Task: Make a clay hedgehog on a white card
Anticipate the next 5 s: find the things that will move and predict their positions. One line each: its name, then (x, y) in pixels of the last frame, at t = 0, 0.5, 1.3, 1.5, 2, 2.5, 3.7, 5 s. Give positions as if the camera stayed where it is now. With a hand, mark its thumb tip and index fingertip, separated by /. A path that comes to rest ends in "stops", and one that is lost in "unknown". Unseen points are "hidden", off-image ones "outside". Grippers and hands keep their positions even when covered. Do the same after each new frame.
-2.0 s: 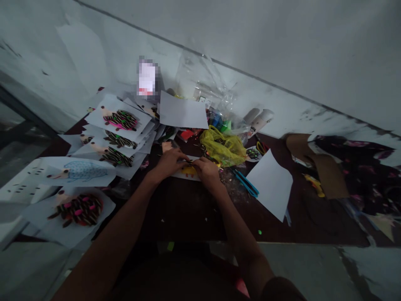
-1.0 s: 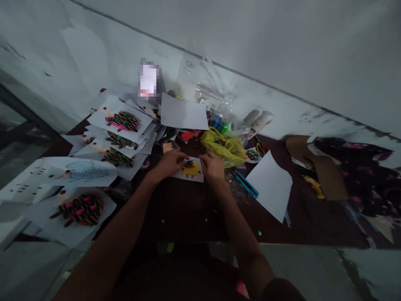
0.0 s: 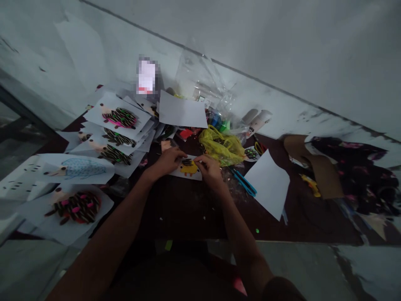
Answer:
small dark clay spike: hidden hidden hidden hidden hidden hidden (194, 156) (192, 165)
left hand: (179, 158)/(186, 158) (179, 158)/(186, 157) (179, 158)/(187, 157) (178, 158)/(187, 157) (178, 158)/(186, 157) (178, 158)/(187, 157) (191, 158)/(192, 157) (175, 158)/(186, 153)
right hand: (196, 161)/(191, 160) (190, 166)/(186, 167) (189, 167)/(185, 166) (189, 167)/(185, 167) (188, 167)/(186, 167) (203, 151)/(201, 152) (196, 153)/(194, 150) (194, 165)/(189, 164)

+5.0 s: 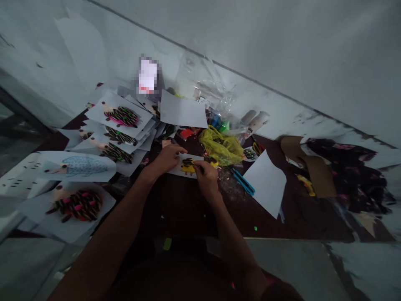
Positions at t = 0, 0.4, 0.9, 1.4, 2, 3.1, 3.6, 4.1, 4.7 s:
left hand: (176, 158)/(187, 153) (178, 162)/(188, 157) (175, 163)/(187, 157) (175, 165)/(187, 158) (176, 165)/(187, 158) (192, 164)/(189, 157) (188, 164)/(189, 166) (174, 160)/(186, 155) (174, 163)/(186, 157)
right hand: (195, 164)/(189, 163) (191, 168)/(186, 169) (189, 168)/(185, 168) (189, 168)/(185, 167) (206, 163)/(203, 165) (191, 159)/(191, 158) (191, 164)/(187, 164) (189, 169)/(185, 168) (186, 168)/(184, 168)

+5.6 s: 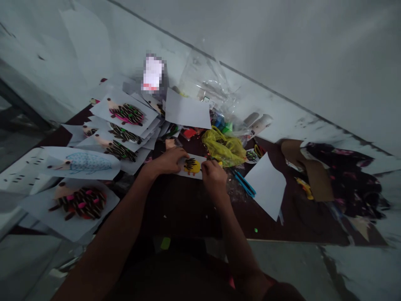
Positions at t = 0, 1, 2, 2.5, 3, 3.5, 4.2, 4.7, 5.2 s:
small dark clay spike: (201, 165) (198, 164) (190, 167) (190, 167) (190, 166) (191, 167) hidden hidden hidden
left hand: (177, 166)/(189, 159) (177, 166)/(188, 159) (181, 163)/(187, 161) (186, 165)/(186, 166) (186, 165)/(185, 167) (185, 164)/(185, 164) (179, 152)/(182, 155) (175, 149)/(180, 151) (176, 149)/(181, 152)
right hand: (202, 164)/(200, 166) (201, 164)/(198, 164) (190, 169)/(188, 170) (190, 169)/(188, 171) (190, 169)/(188, 171) (194, 168)/(191, 169) (208, 153)/(204, 153) stops

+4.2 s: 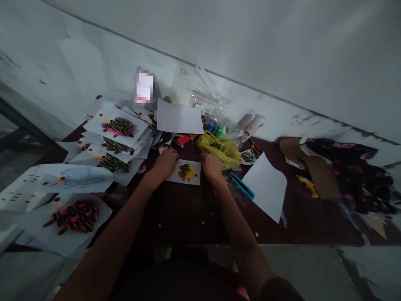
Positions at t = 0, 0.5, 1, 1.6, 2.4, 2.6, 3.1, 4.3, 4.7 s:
left hand: (173, 159)/(177, 162) (169, 156)/(175, 157) (170, 156)/(176, 158) (177, 158)/(182, 160) (175, 163)/(186, 165) stops
right hand: (202, 158)/(199, 157) (201, 157)/(197, 158) (200, 156)/(197, 157) (199, 155)/(196, 155) (194, 165)/(191, 166) stops

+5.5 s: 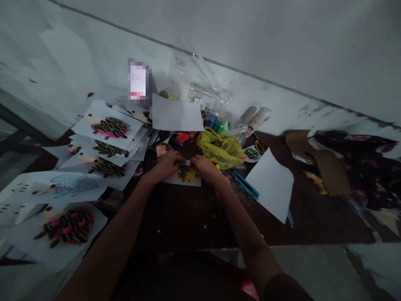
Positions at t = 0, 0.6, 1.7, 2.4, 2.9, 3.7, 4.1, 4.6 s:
small dark clay spike: hidden hidden hidden hidden (198, 153) (197, 165) (194, 167) (193, 167)
right hand: (193, 165)/(191, 165) (192, 165)/(190, 166) (194, 164)/(192, 165) (196, 144)/(193, 146) (201, 155)/(195, 153) (198, 166)/(194, 166) (196, 166)/(193, 168) (194, 167)/(191, 168)

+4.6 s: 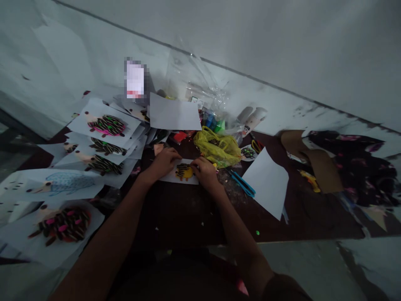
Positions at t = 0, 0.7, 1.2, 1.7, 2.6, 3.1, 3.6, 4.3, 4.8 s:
small dark clay spike: hidden hidden hidden (200, 155) (193, 164) (191, 165) (192, 165) hidden hidden
left hand: (173, 160)/(182, 161) (172, 160)/(182, 161) (172, 160)/(182, 161) (173, 160)/(182, 161) (173, 160)/(182, 161) (172, 160)/(183, 161) (172, 160)/(183, 161) (171, 160)/(185, 159) (187, 158)/(186, 162)
right hand: (192, 165)/(189, 166) (195, 162)/(191, 160) (202, 149)/(201, 150) (201, 156)/(198, 157) (196, 165)/(191, 165) (195, 165)/(190, 166) (194, 165)/(190, 165) (199, 150)/(198, 153) (201, 146)/(198, 146)

